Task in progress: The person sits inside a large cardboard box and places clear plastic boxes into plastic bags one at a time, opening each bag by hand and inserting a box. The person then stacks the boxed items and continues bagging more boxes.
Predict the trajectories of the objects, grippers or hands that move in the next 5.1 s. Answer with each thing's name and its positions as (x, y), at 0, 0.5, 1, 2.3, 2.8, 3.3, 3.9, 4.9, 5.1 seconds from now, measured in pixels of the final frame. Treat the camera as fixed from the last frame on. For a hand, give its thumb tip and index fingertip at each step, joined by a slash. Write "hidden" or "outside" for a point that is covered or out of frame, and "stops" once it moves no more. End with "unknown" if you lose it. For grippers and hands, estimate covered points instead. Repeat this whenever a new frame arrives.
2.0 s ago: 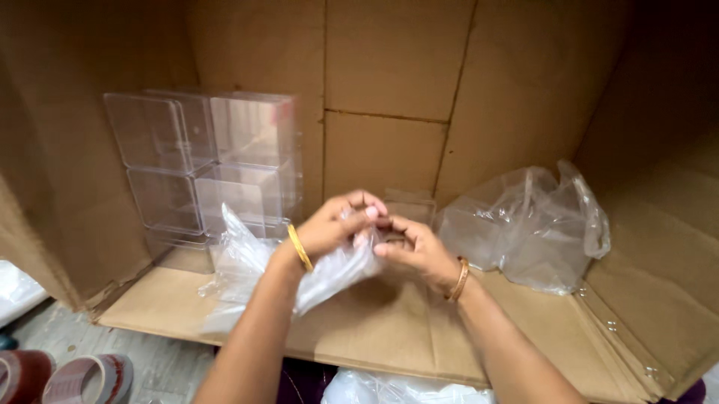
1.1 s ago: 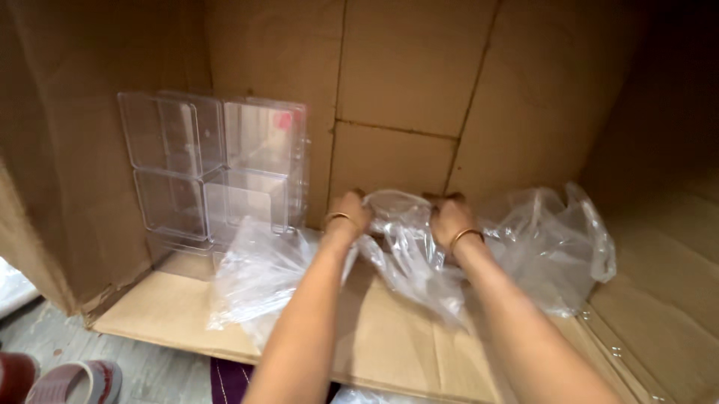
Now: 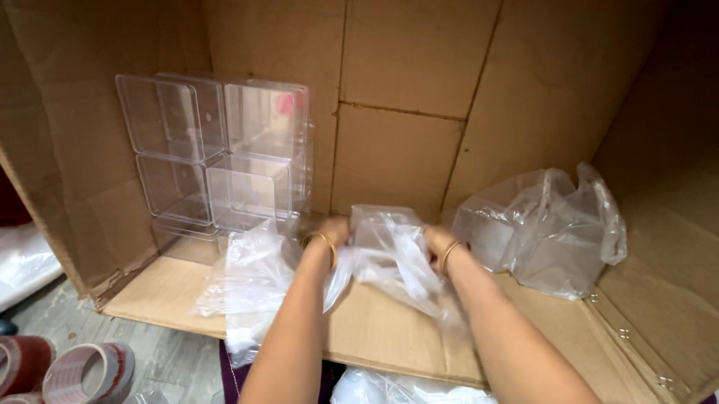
clear plastic box: (385, 241) (380, 287) (503, 288) (546, 278) stops
clear plastic box: (249, 194) (249, 194) (249, 194) (249, 194) (249, 194) (249, 194) (249, 194) (270, 226) (278, 227)
clear plastic bag: (399, 258) (381, 293) (505, 260) (555, 248) stops
clear plastic bag: hidden hidden (401, 287) (427, 299) (421, 297) (423, 280) (319, 288) (277, 253) (280, 240)
bunch of clear plastic bags: (256, 286) (257, 284) (288, 281) (302, 284) (300, 285) (293, 282) (173, 283) (210, 300) (218, 301)
left hand: (353, 219)/(354, 229) (368, 211)/(375, 221) (363, 211)/(366, 199) (375, 230)/(382, 223) (375, 228)/(364, 226) (387, 232)/(393, 232) (265, 234)/(256, 238) (221, 203)/(235, 198) (231, 220)/(236, 216)
right hand: (417, 229)/(410, 237) (414, 212)/(383, 233) (532, 225)/(520, 233) (401, 221)/(393, 202) (402, 226)/(404, 239) (436, 201)/(427, 207) (350, 235)/(347, 229) (317, 187)/(313, 190) (322, 206)/(318, 203)

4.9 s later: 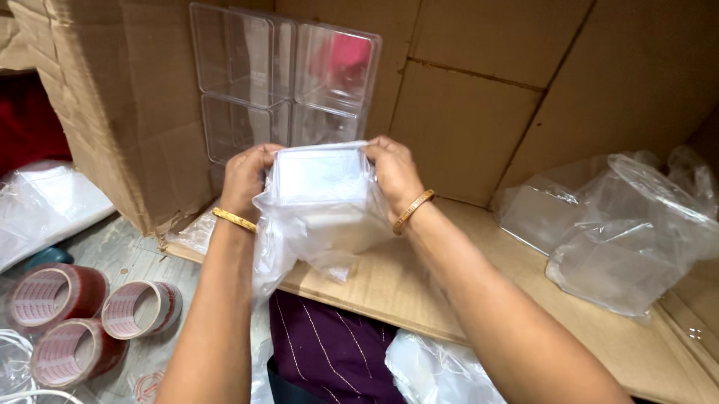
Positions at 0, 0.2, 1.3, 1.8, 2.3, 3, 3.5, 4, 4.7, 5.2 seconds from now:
clear plastic box: (320, 185) (324, 188) (472, 184) stops
clear plastic box: (312, 197) (312, 197) (312, 197) (312, 197) (312, 197) (312, 197) (312, 197) (347, 193) (345, 212) (369, 287)
clear plastic bag: (324, 213) (324, 202) (473, 170) (487, 169) stops
clear plastic bag: hidden hidden hidden (352, 221) (355, 218) (338, 270) (320, 243) (335, 239) (332, 234) (360, 268)
bunch of clear plastic bags: (253, 252) (258, 255) (321, 240) (307, 259) (298, 265) (257, 285) (212, 254) (224, 253) (221, 241) (244, 229)
left hand: (268, 158)/(282, 154) (275, 177)/(279, 173) (316, 139)/(336, 126) (340, 177)/(346, 156) (335, 173)/(341, 160) (300, 208)/(308, 226) (292, 211)/(275, 223) (292, 187)/(292, 186) (301, 203)/(290, 207) (374, 136)/(366, 139)
right hand: (366, 150)/(361, 154) (365, 172)/(360, 169) (468, 162)/(469, 140) (377, 181)/(374, 181) (376, 176)/(374, 172) (387, 218)/(379, 246) (366, 190)/(359, 188) (398, 197)/(387, 166) (370, 210)/(372, 203) (351, 202)/(336, 214)

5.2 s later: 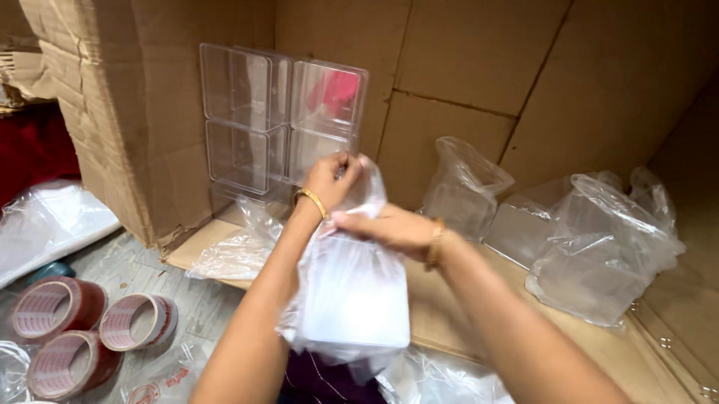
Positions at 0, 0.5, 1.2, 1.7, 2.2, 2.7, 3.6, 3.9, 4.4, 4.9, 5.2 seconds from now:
clear plastic box: (355, 297) (491, 238) (488, 238) stops
clear plastic box: (325, 99) (325, 99) (330, 104) (408, 154) (384, 193) stops
clear plastic box: hidden hidden (335, 89) (419, 143) (387, 178) stops
clear plastic box: (236, 88) (236, 88) (236, 88) (236, 88) (239, 91) (268, 104) (375, 266) (378, 257) stops
clear plastic box: (259, 88) (259, 88) (259, 88) (259, 88) (265, 91) (282, 88) (380, 217) (385, 212) stops
clear plastic box: hidden hidden (287, 90) (287, 90) (287, 90) (299, 84) (410, 145) (410, 145) (406, 159) (426, 135) (405, 258)
clear plastic bag: (348, 281) (488, 216) (494, 209) stops
bunch of clear plastic bags: (242, 247) (265, 232) (269, 250) (268, 251) (211, 199) (230, 203) (306, 311) (300, 316) stops
left hand: (365, 160)/(359, 163) (250, 173)/(202, 156) (257, 196)/(232, 172) (245, 185)/(232, 174) (244, 112)/(216, 82) (268, 121)/(239, 106) (369, 286)/(337, 220) (369, 276)/(345, 215) (370, 272)/(351, 212) (371, 269)/(351, 212) (307, 234)/(305, 212)
right hand: (341, 219)/(329, 232) (494, 208)/(508, 208) (338, 113)/(362, 66) (421, 163)/(441, 125) (354, 120)/(360, 81) (324, 54)/(314, 74) (406, 211)/(403, 220) (418, 192)/(435, 147) (435, 173)/(435, 156) (438, 187)/(464, 134) (416, 308)/(426, 256)

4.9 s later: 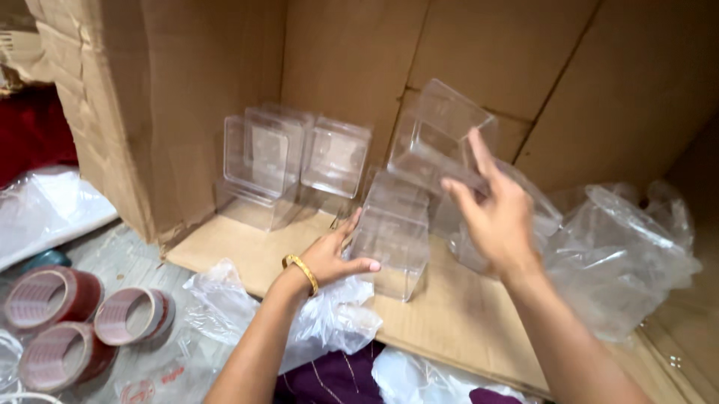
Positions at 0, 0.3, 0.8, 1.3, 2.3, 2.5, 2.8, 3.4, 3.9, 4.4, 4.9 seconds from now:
clear plastic box: (389, 258) (390, 261) (399, 274) stops
clear plastic box: (442, 137) (416, 266) (393, 318) (393, 318) (393, 318) (391, 294) (424, 257) (404, 240) (519, 219) (535, 214) (551, 209)
clear plastic bag: hidden hidden hidden (358, 376) (400, 361) (390, 342) (424, 291) (406, 294) (519, 186) (534, 185) (553, 184)
clear plastic bag: hidden hidden hidden hidden hidden hidden hidden hidden (363, 335) (380, 329) (389, 320)
bunch of clear plastic bags: (298, 318) (299, 316) (309, 376) (307, 401) (280, 396) (301, 387) (336, 361) hidden hidden hidden hidden
left hand: (375, 270)/(356, 210) (312, 233)/(311, 210) (348, 262)/(387, 267) (334, 254)/(362, 256) (340, 304)/(317, 307) (334, 244)/(328, 229) (356, 207)/(371, 214) (346, 192)/(353, 205) (367, 208)/(369, 204) (388, 201)/(400, 202) (357, 169)/(372, 171)
right hand: (450, 191)/(479, 137) (423, 315)/(437, 263) (419, 308)/(429, 228) (395, 306)/(385, 264) (452, 304)/(442, 294) (439, 271)/(424, 239) (467, 209)/(456, 207) (437, 188)/(415, 191) (566, 131)/(541, 141) (495, 173)/(484, 141) (385, 252)/(376, 243)

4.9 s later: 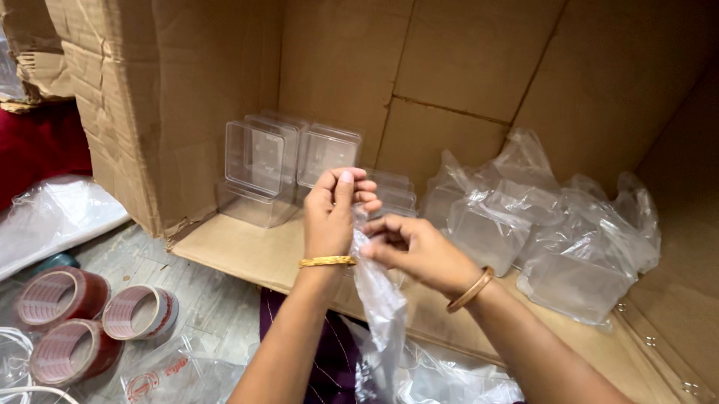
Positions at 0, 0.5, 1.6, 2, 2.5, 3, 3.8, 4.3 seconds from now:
clear plastic box: (381, 243) (381, 243) (381, 243) (381, 243) (383, 248) (399, 207) (484, 234) (590, 189)
clear plastic bag: (380, 309) (417, 271) (391, 300) (411, 287) (403, 282) (440, 189) (476, 222) (589, 182)
left hand: (347, 169)/(362, 172) (368, 222)/(368, 204) (386, 247)/(390, 260) (352, 276)/(336, 283) (346, 224)/(353, 217) (351, 181)/(360, 182) (410, 194)/(399, 182) (392, 395)/(402, 385)
right hand: (374, 245)/(367, 238) (423, 237)/(417, 234) (424, 220)/(416, 221) (479, 261)/(461, 264) (430, 238)/(420, 214) (410, 199)/(403, 198) (526, 172)/(495, 171) (642, 170)/(635, 167)

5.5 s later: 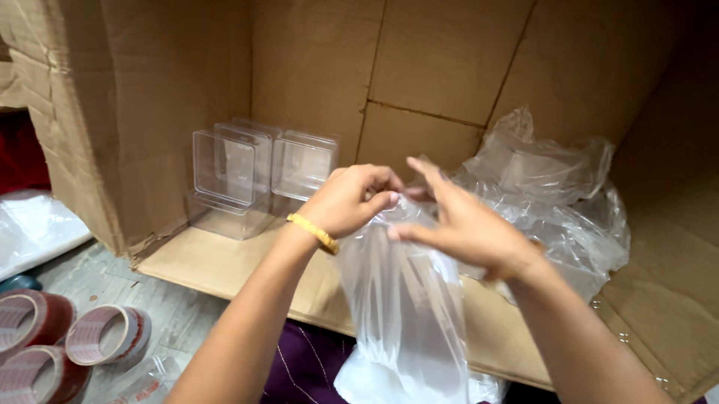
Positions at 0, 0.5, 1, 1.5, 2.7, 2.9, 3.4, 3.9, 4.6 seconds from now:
clear plastic box: (362, 219) (362, 219) (362, 219) (362, 219) (362, 219) (367, 228) (371, 225) (382, 335) (566, 221)
clear plastic bag: hidden (394, 255) (388, 264) (382, 264) (372, 262) (374, 284) (374, 275) (364, 315) (594, 195)
bunch of clear plastic bags: (402, 303) (405, 322) (403, 337) (404, 332) (375, 330) (359, 340) (349, 347) (294, 360) (382, 312)
left hand: (395, 195)/(396, 188) (375, 206)/(377, 196) (361, 215)/(356, 212) (350, 193)/(355, 209) (331, 209)/(319, 212) (334, 201)/(335, 195) (340, 191)/(338, 195) (390, 212)/(391, 216) (381, 226)/(385, 212)
right hand: (402, 233)/(419, 172) (407, 214)/(407, 211) (386, 220)/(391, 219) (393, 219)/(389, 218) (407, 217)/(403, 208) (406, 215)/(399, 202) (407, 200)/(407, 203) (381, 252)/(359, 271) (431, 223)/(426, 200)

